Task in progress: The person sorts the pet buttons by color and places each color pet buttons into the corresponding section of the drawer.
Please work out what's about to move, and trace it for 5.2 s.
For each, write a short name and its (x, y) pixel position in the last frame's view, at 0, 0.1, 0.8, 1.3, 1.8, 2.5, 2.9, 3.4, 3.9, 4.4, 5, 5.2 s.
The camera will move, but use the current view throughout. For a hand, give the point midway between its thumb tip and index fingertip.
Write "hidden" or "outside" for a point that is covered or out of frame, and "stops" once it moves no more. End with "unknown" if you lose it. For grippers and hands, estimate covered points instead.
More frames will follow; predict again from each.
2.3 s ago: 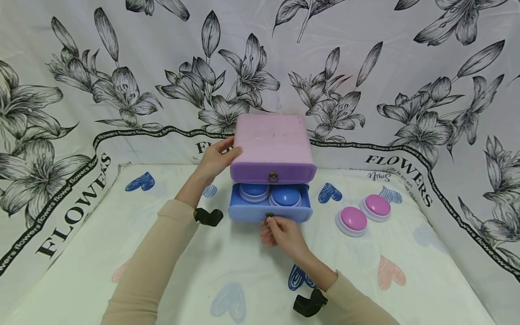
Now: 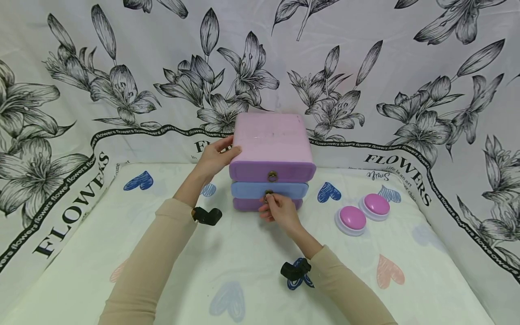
right hand: (259, 199) (258, 198) (259, 201) (266, 208) (262, 213) (258, 212) (259, 213) (258, 215) (260, 218) (260, 223) (260, 231) (261, 233)

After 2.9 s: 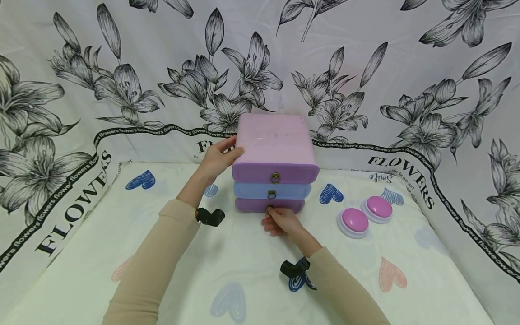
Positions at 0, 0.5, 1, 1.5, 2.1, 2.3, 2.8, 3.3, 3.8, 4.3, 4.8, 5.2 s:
purple drawer: (270, 206) (270, 206) (270, 208) (271, 211) (270, 214) (270, 216) (271, 217) (271, 221) (270, 225) (270, 228) (269, 230) (270, 232)
right hand: (261, 214) (260, 215) (262, 218) (262, 224) (262, 232) (263, 234) (264, 237) (264, 244) (263, 255) (261, 262) (262, 269) (262, 274)

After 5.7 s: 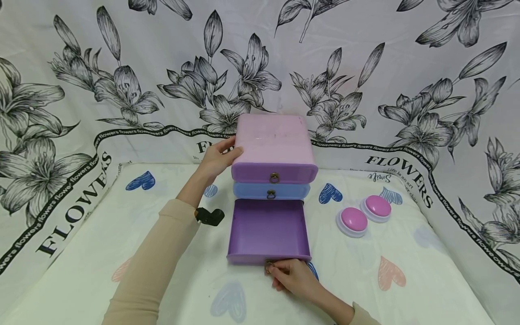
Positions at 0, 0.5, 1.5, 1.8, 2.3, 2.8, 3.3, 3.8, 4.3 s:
right hand: (262, 276) (261, 278) (274, 278) (289, 253) (320, 217) (346, 209) (352, 213) (352, 216) (351, 218)

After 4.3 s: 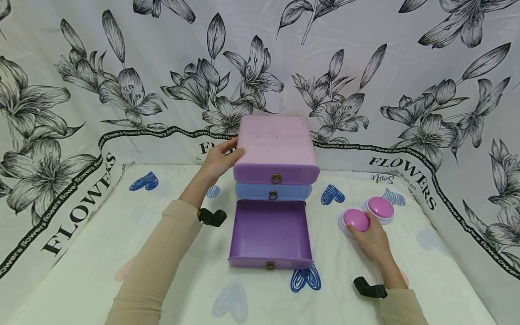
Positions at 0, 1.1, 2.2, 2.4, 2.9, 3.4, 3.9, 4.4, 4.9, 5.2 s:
pink pet button: (355, 222) (339, 214) (295, 220) (287, 221) (272, 223) (260, 227) (253, 226) stops
right hand: (353, 219) (337, 212) (291, 217) (282, 218) (265, 221) (252, 225) (245, 225) (247, 227) (245, 224) (247, 222)

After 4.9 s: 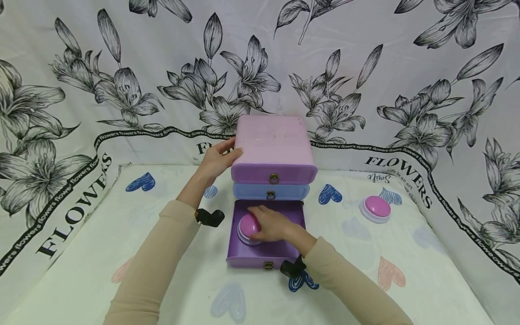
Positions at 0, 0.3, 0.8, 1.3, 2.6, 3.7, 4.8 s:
pink pet button: (376, 209) (376, 209) (376, 209) (376, 209) (376, 209) (376, 209) (356, 201)
right hand: (243, 224) (245, 222) (264, 222) (304, 211) (372, 193) (377, 206) (356, 199)

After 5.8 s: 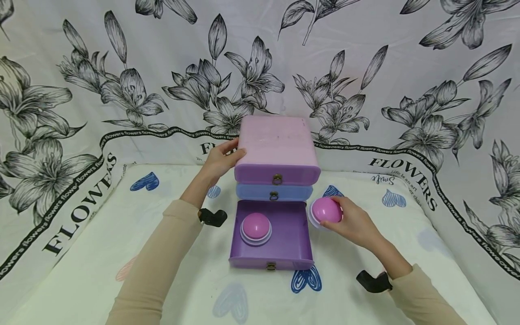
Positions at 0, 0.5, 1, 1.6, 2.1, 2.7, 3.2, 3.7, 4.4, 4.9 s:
pink pet button: (324, 212) (306, 222) (295, 232) (286, 237) stops
right hand: (321, 212) (302, 220) (290, 232) (281, 237) (279, 239) (278, 237) (279, 229) (282, 237) (275, 282) (271, 285)

